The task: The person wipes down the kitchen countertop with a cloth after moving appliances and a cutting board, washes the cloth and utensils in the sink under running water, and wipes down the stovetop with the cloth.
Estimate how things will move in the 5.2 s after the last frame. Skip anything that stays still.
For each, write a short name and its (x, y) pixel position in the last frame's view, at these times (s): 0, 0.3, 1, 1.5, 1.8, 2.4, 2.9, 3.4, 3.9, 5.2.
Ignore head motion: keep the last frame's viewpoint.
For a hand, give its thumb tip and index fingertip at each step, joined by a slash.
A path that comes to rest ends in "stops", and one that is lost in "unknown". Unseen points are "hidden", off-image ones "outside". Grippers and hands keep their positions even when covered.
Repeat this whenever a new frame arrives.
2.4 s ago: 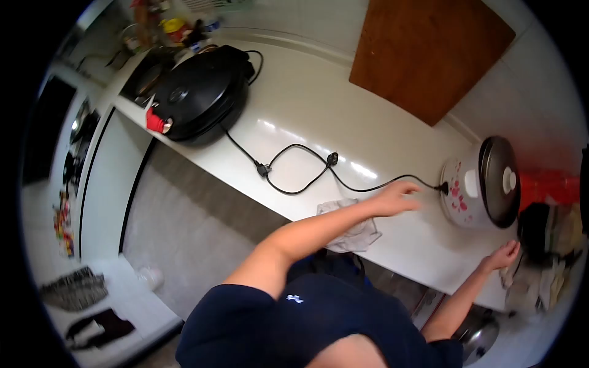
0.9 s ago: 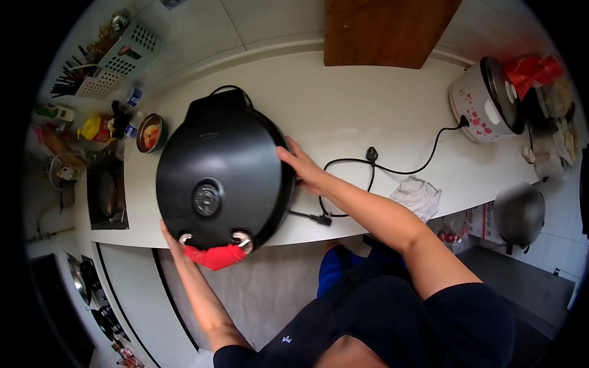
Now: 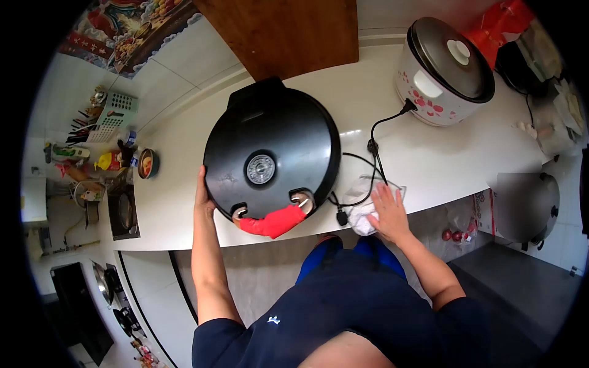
black electric griddle with red handle: (271, 156) (314, 142) (332, 126) stops
white cleaning cloth: (373, 207) (422, 192) (455, 180) (419, 198) (330, 223) (211, 229) (151, 236) (122, 216) (109, 222) (112, 211)
left hand: (201, 165)/(221, 163) (240, 154)/(258, 150) (242, 136)/(258, 131) (221, 266)/(223, 261) (220, 307)/(222, 303) (198, 301)/(200, 297) (200, 314)/(201, 312) (161, 299)/(161, 298) (103, 224)/(105, 220) (104, 210)/(105, 208)
right hand: (370, 216)/(373, 192) (419, 201)/(428, 177) (445, 179)/(454, 157) (409, 198)/(423, 190) (308, 222)/(322, 213) (193, 242)/(189, 230) (142, 250)/(137, 241) (110, 217)/(112, 210) (101, 232)/(103, 226) (105, 204)/(104, 205)

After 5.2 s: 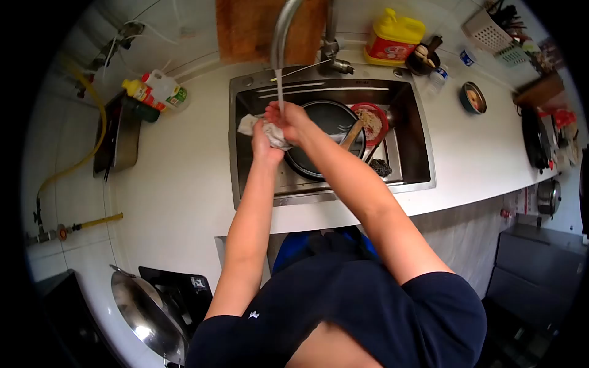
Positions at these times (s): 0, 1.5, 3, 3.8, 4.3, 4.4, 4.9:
white cleaning cloth: (264, 131) (278, 129) (260, 125) (272, 110) (279, 125) (278, 124) (300, 127)
left hand: (261, 118)/(273, 114) (272, 111)/(284, 118) (213, 116)/(216, 106) (249, 95)/(261, 86) (270, 108)/(283, 108) (271, 115)/(284, 114) (271, 117)/(283, 120)
right hand: (277, 103)/(270, 105) (269, 126)/(281, 121) (307, 118)/(295, 116) (289, 121)/(279, 125) (279, 136)/(278, 112) (273, 138)/(270, 126) (322, 99)/(308, 112)

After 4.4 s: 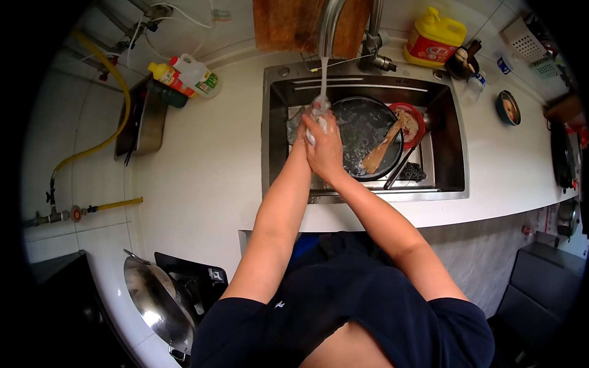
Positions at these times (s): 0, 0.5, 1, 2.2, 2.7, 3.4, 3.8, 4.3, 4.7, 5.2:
white cleaning cloth: (318, 118) (339, 122) (349, 114) (304, 117) (290, 100) (314, 119) (317, 119) (321, 118) (318, 127) (310, 123)
left hand: (309, 108)/(323, 107) (309, 110)/(321, 113) (336, 102)/(349, 102) (284, 99)/(281, 84) (275, 97)/(284, 75) (298, 97)/(314, 100) (307, 110)/(309, 108) (306, 110)/(309, 108) (305, 110)/(305, 103) (297, 111)/(296, 107)
right hand: (312, 132)/(310, 119) (365, 95)/(349, 107) (354, 143)/(363, 126) (346, 114)/(340, 102) (312, 129)/(317, 101) (316, 106)/(323, 106) (326, 101)/(320, 105) (328, 101)/(321, 111) (331, 110)/(325, 112) (319, 127)/(329, 113)

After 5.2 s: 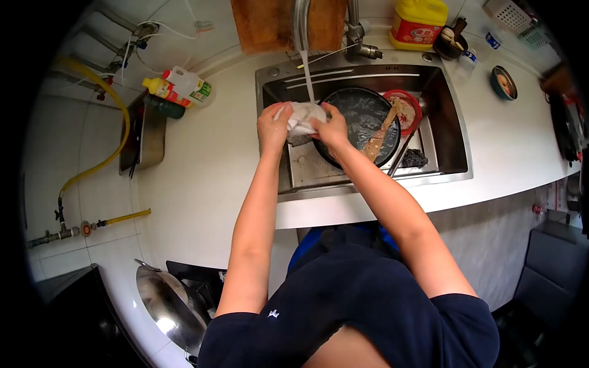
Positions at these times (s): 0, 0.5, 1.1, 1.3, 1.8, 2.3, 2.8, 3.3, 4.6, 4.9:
white cleaning cloth: (302, 119) (303, 122) (296, 116) (291, 117) (287, 110) (286, 112) (299, 110) (311, 108) (315, 126) (315, 111)
left hand: (287, 107)/(287, 104) (287, 102)/(288, 102) (270, 105)/(274, 98) (258, 106)/(260, 98) (259, 96)/(261, 87) (267, 103)/(277, 93) (288, 95)/(301, 96) (298, 96)/(302, 94) (319, 114)/(327, 117) (319, 99)/(322, 101)
right hand: (312, 121)/(321, 106) (321, 106)/(319, 100) (318, 111)/(317, 103) (315, 119)/(314, 101) (313, 120)/(312, 108) (299, 125)/(303, 104) (296, 122)/(299, 102) (319, 89)/(308, 95) (310, 91)/(313, 95) (365, 58)/(386, 55)

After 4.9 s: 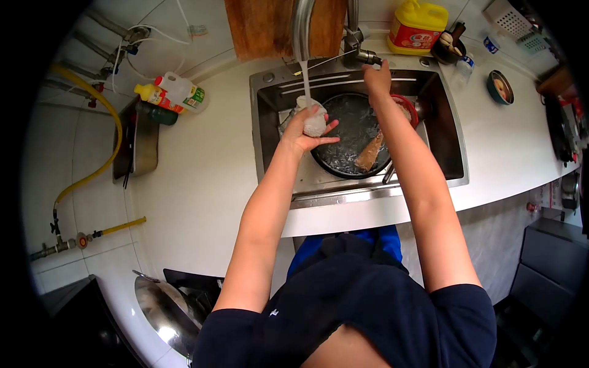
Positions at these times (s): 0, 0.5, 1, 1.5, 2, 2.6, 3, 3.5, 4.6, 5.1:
white cleaning cloth: (312, 120) (348, 113) (418, 111) (425, 111) (428, 113) (440, 81) (442, 92) (453, 108) (450, 98) (447, 123)
left hand: (317, 108)/(319, 109) (347, 121)/(343, 122) (393, 122)/(380, 114) (386, 91)/(388, 84) (401, 94)/(396, 94) (405, 68)/(397, 54) (408, 64)/(408, 52) (414, 83)/(419, 66) (419, 74)/(424, 54) (403, 103)/(412, 75)
right hand: (364, 64)/(384, 61) (371, 120)/(347, 96) (388, 98)/(387, 89) (383, 115)/(384, 112) (408, 96)/(395, 77) (417, 57)/(418, 52) (405, 80)/(405, 80) (411, 98)/(405, 80) (408, 87)/(408, 76) (412, 112)/(411, 88)

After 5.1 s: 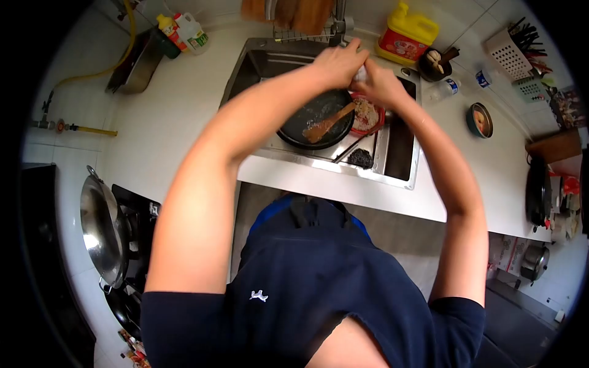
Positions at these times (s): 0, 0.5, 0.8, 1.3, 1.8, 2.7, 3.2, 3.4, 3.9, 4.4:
white cleaning cloth: (361, 73) (398, 105) (445, 158) (446, 111) stops
steel ladle: (361, 138) (361, 138) (361, 138) (363, 139) (370, 136) (371, 70) (361, 63) (360, 62) (359, 55) (394, 22)
small green vegetable scrap: hidden hidden hidden hidden hidden (373, 69) (361, 64) hidden hidden hidden
left hand: (350, 77)/(364, 55) (292, 112)/(285, 100) (283, 126)/(278, 116) (286, 132)/(285, 122) (281, 130)/(280, 120) (353, 104)/(360, 105) (335, 103)/(342, 100) (328, 105)/(336, 103) (339, 88)/(348, 91) (389, 49)/(397, 53)
right hand: (354, 84)/(361, 67) (396, 131)/(406, 123) (445, 182)/(461, 178) (355, 145)/(359, 147) (363, 141)/(365, 142) (426, 17)/(425, 13) (360, 72)/(366, 63) (372, 78)/(373, 79) (423, 44)/(422, 42) (402, 5)/(403, 4)

